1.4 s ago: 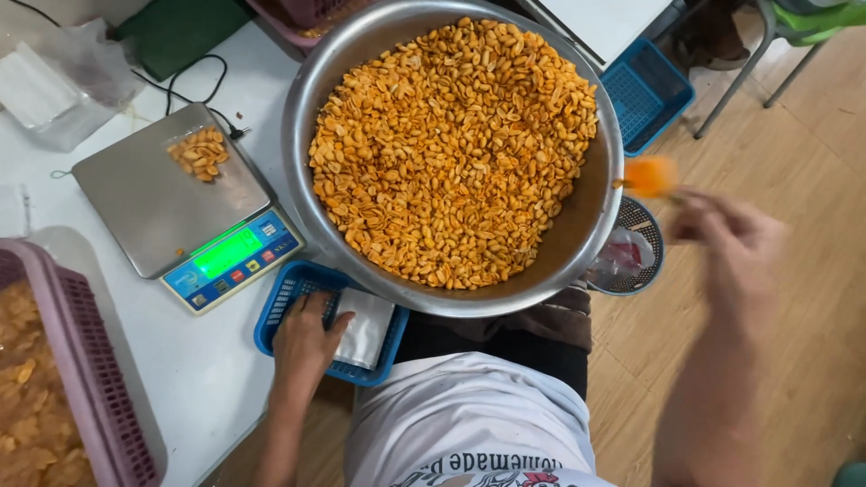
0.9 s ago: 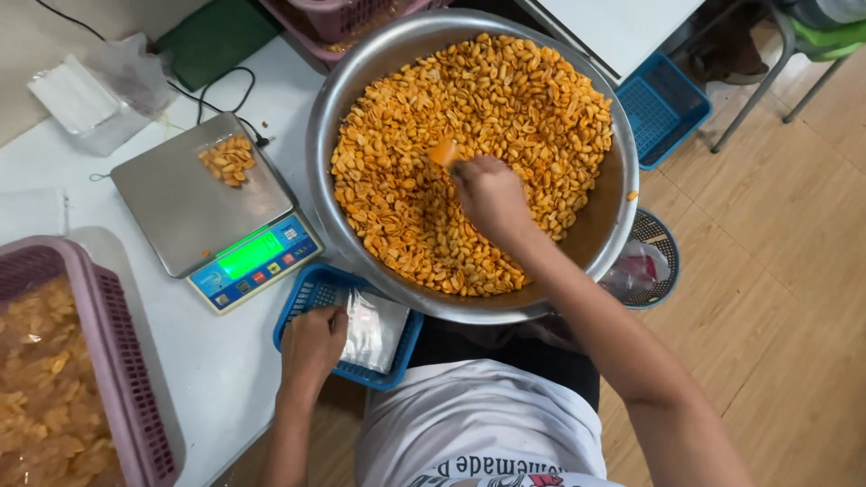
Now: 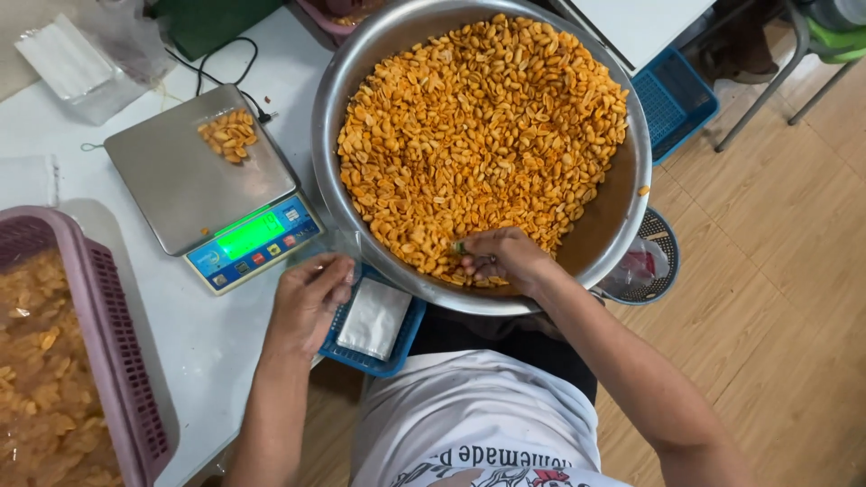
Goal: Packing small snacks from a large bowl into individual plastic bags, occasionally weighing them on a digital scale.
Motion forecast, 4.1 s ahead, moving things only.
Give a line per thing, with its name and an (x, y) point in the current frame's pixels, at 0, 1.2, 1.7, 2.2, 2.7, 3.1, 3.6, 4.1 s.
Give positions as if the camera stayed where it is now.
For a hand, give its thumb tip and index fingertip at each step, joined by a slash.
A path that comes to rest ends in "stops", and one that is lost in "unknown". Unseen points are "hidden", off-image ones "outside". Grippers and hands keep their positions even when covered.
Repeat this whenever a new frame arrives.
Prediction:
small orange scoop: (452, 249) (454, 239) (470, 186) (492, 172) (472, 213) (482, 218) (490, 186) (442, 231)
small clear bag of snacks: (229, 134) (229, 134) (229, 134) (229, 134) (229, 134) (4, 233) hidden hidden
small clear plastic bag: (333, 261) (441, 241) (449, 235) (420, 219) (166, 142) stops
small clear plastic bag: hidden hidden hidden hidden hidden hidden (379, 316) (313, 276)
left hand: (347, 261)/(351, 258) (453, 256)/(446, 207) (456, 247)/(452, 204) (386, 194)/(400, 185) (225, 161)/(216, 150) outside/(2, 238) (364, 308)/(341, 291) (318, 285)/(324, 274)
right hand: (468, 246)/(460, 247) (480, 254)/(467, 245) (506, 203)/(494, 191) (517, 200)/(510, 186) (495, 235)/(491, 220) (509, 238)/(504, 221) (490, 215)/(491, 215) (452, 246)/(442, 246)

